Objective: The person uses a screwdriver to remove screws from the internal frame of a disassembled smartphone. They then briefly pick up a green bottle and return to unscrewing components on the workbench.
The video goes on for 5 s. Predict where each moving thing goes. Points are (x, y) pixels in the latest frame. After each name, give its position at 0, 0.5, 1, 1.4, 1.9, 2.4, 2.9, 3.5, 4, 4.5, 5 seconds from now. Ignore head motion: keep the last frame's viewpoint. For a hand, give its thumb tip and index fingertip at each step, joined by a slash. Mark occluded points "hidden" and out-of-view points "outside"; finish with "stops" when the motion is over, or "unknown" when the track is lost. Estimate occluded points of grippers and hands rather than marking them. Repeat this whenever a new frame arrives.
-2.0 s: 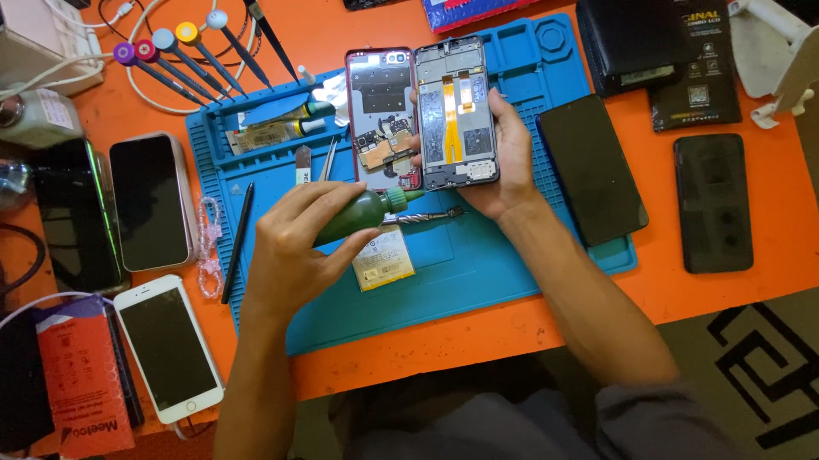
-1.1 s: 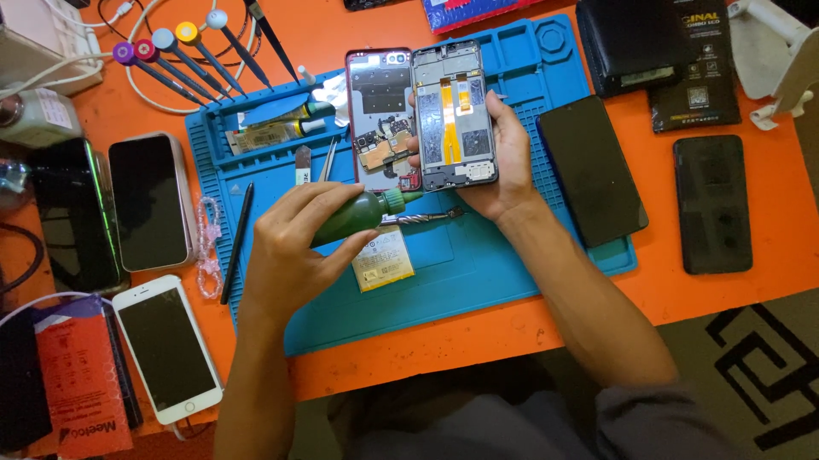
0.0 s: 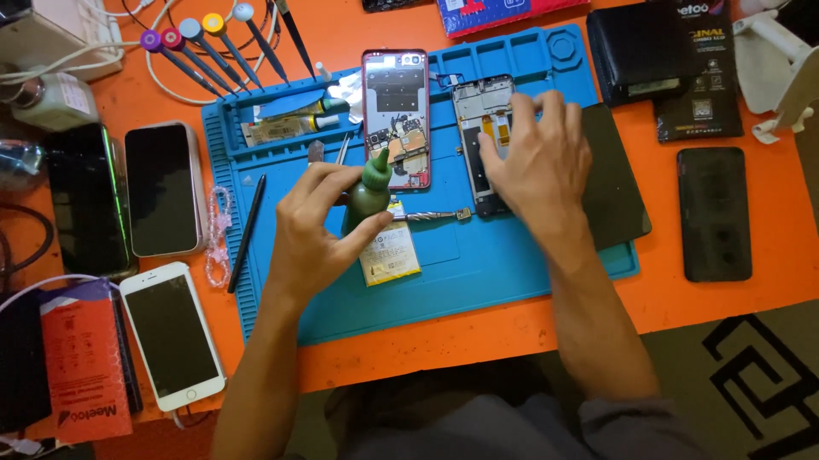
green squeeze bottle: (369, 198) (335, 181) (108, 105) (102, 93) (109, 93) stops
phone inner frame with orange flex cables: (490, 143) (494, 148) (494, 148) (494, 148) (494, 148) (494, 148) (491, 130) (467, 131) (462, 134) (471, 130) (462, 127)
left hand: (389, 210)/(372, 173) (352, 197)/(322, 156) (110, 109)/(53, 73) (118, 99)/(43, 60) (322, 153)/(304, 121) (399, 196)/(400, 190) (425, 215)/(419, 218) (401, 223)/(405, 224) (408, 224)/(414, 225) (398, 220)/(404, 219) (405, 220)/(413, 223)
right hand: (486, 137)/(513, 105) (356, 192)/(345, 163) (136, 127)/(72, 62) (130, 128)/(68, 53) (319, 181)/(295, 119) (517, 140)/(540, 103) (527, 125)/(511, 103) (507, 107)/(436, 102) (496, 111)/(430, 108) (510, 110)/(449, 97) (502, 114)/(445, 100)

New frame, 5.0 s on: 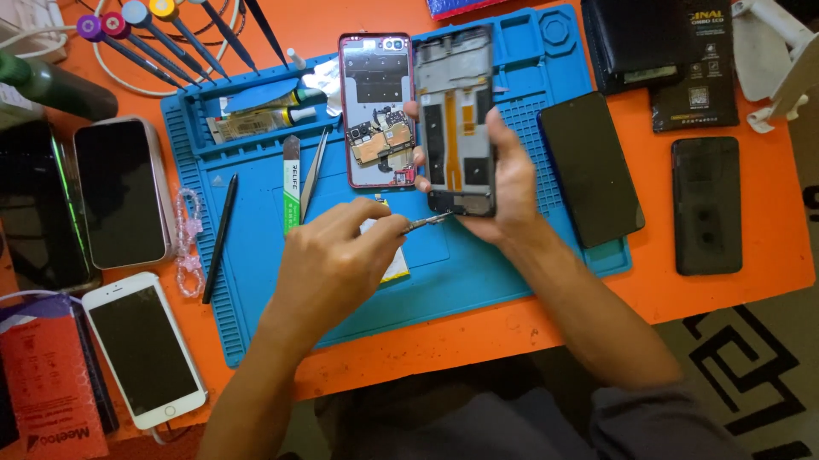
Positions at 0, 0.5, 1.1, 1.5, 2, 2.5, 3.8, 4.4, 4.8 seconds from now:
phone inner frame with orange flex cables: (456, 121) (448, 125) (448, 125) (448, 121) (474, 128) (478, 136) (465, 131) (449, 137) (451, 134)
silver screwdriver with magnet on tip: (409, 226) (417, 226) (415, 227) (412, 225) (361, 227) (391, 247) (425, 232) stops
left hand: (397, 224)/(406, 227) (409, 231)/(389, 242) (403, 228)/(391, 247) (414, 229)/(403, 229) (363, 225)/(368, 216) (395, 243)/(402, 241) (409, 236)/(418, 249) (416, 237)/(414, 242) (416, 236)/(407, 259)
right hand: (500, 108)/(437, 92) (483, 125)/(427, 97) (480, 123)/(424, 100) (483, 119)/(429, 96) (517, 103)/(439, 91) (521, 106)/(442, 94) (495, 107)/(433, 102) (459, 125)/(422, 101) (460, 123)/(434, 104)

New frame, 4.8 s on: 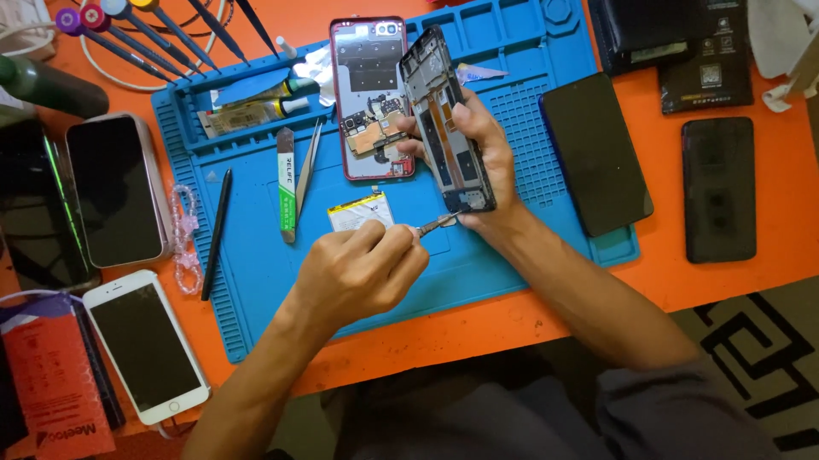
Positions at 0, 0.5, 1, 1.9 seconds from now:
left hand: (412, 229)/(403, 252) (413, 230)/(397, 249) (420, 234)/(402, 234) (411, 235)/(401, 231)
right hand: (455, 109)/(428, 91) (453, 110)/(430, 94) (451, 106)/(428, 89) (465, 109)/(447, 63)

